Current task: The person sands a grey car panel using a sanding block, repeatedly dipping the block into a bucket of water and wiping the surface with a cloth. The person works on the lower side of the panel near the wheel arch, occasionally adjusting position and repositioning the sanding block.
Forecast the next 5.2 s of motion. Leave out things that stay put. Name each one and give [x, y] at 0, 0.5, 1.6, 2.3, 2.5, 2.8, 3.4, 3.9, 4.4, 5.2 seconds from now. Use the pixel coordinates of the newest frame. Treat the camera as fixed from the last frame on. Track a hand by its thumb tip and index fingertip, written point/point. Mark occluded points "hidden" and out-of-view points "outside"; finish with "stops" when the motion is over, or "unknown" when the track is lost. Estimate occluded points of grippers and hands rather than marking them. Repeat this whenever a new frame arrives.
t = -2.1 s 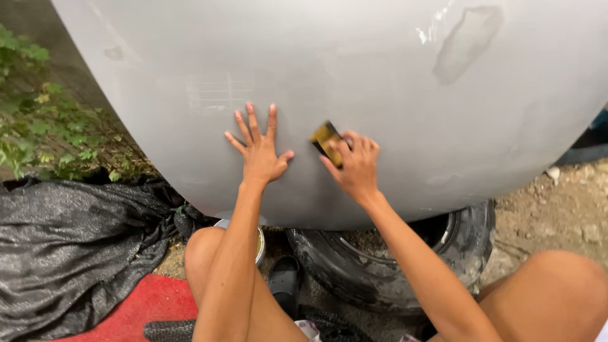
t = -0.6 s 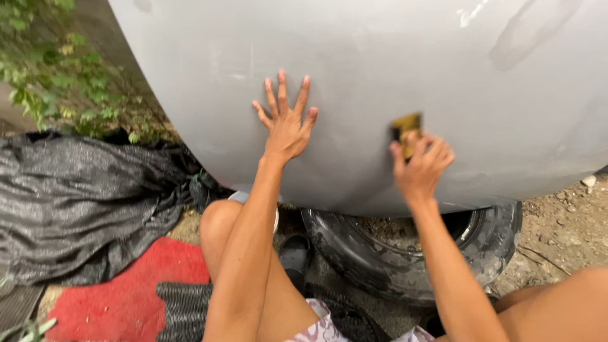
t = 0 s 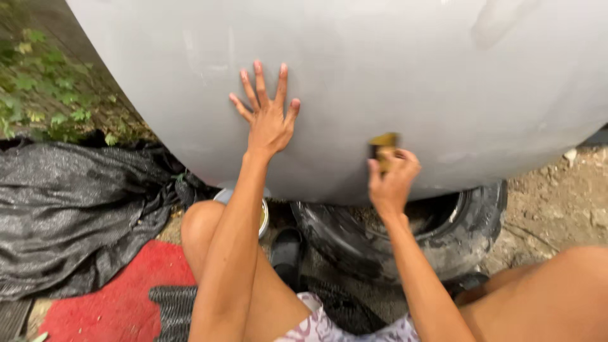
yellow and black sanding block: [384, 155] [316, 144] outside [448, 42] [353, 39] [391, 109] [376, 125] [329, 145] [411, 54] [415, 118]
left hand: [301, 103]/[286, 71] [303, 99]/[283, 64] [286, 73]/[271, 35] [284, 78]/[272, 44] [296, 93]/[291, 59] [309, 107]/[312, 76] [304, 103]/[306, 75] [304, 101]/[296, 68] [307, 106]/[291, 68] [302, 108]/[287, 70]
right hand: [370, 159]/[392, 151] [315, 154]/[324, 139] [416, 13]/[434, 2] [429, 38]/[448, 44] [348, 59]/[363, 43] [374, 116]/[392, 112] [360, 133]/[376, 128] [324, 156]/[333, 142] [402, 74]/[420, 61] [398, 126]/[418, 117]

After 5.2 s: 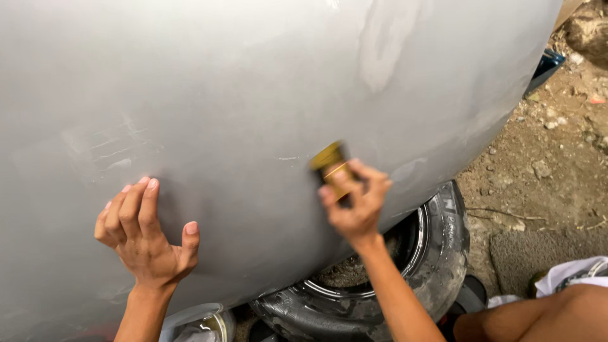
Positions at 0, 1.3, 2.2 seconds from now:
yellow and black sanding block: [335, 172] [376, 184] [304, 159]
left hand: [194, 219]/[154, 182] [172, 211]/[155, 177] [174, 209]/[158, 173]
right hand: [321, 186]/[338, 171] [362, 189]/[385, 179] [294, 186]/[317, 172]

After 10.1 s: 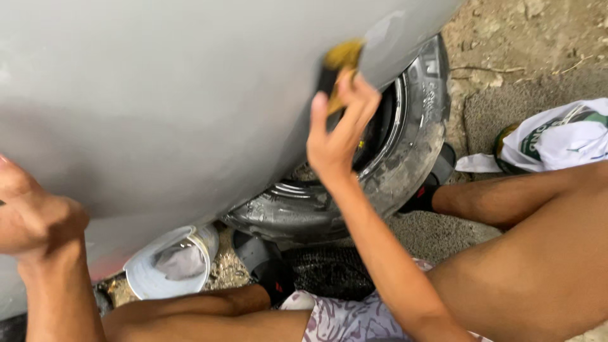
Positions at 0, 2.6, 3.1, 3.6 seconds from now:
yellow and black sanding block: [338, 76] outside outside [261, 103]
right hand: [332, 107]/[352, 93] outside outside [254, 120]/[270, 90]

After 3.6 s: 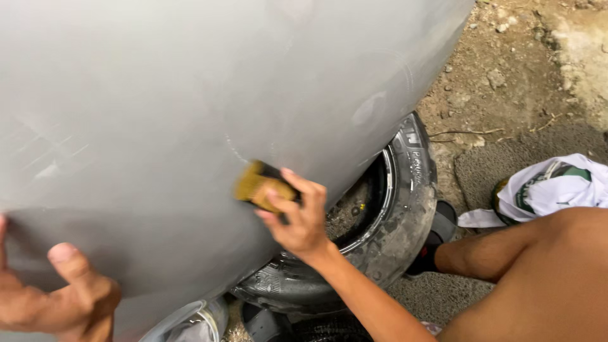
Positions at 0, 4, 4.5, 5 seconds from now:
yellow and black sanding block: [266, 188] hidden [223, 49] [202, 129]

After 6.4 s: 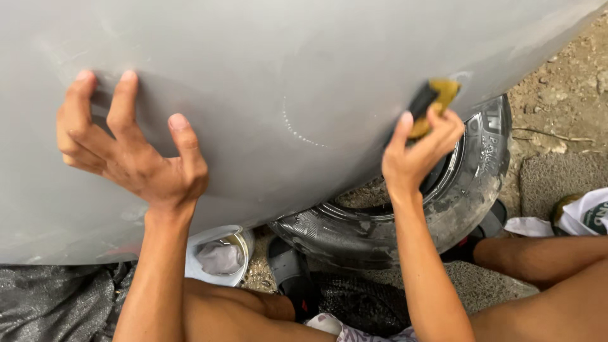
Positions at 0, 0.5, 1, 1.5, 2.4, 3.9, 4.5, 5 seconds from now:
yellow and black sanding block: [429, 109] [432, 130] [406, 162] [397, 168] [380, 187] [368, 189] [392, 176] [393, 173]
left hand: [178, 119]/[132, 80] [174, 126]/[123, 78] [168, 131]/[119, 99] [157, 133]/[127, 106] [167, 134]/[182, 122] [161, 133]/[173, 120] [161, 133]/[163, 113] unknown
right hand: [393, 119]/[418, 117] [405, 138]/[424, 136] [375, 168]/[398, 161] [374, 172]/[396, 166] [372, 181]/[388, 177] [348, 196]/[367, 187] [373, 183]/[397, 174] [386, 178]/[405, 168]

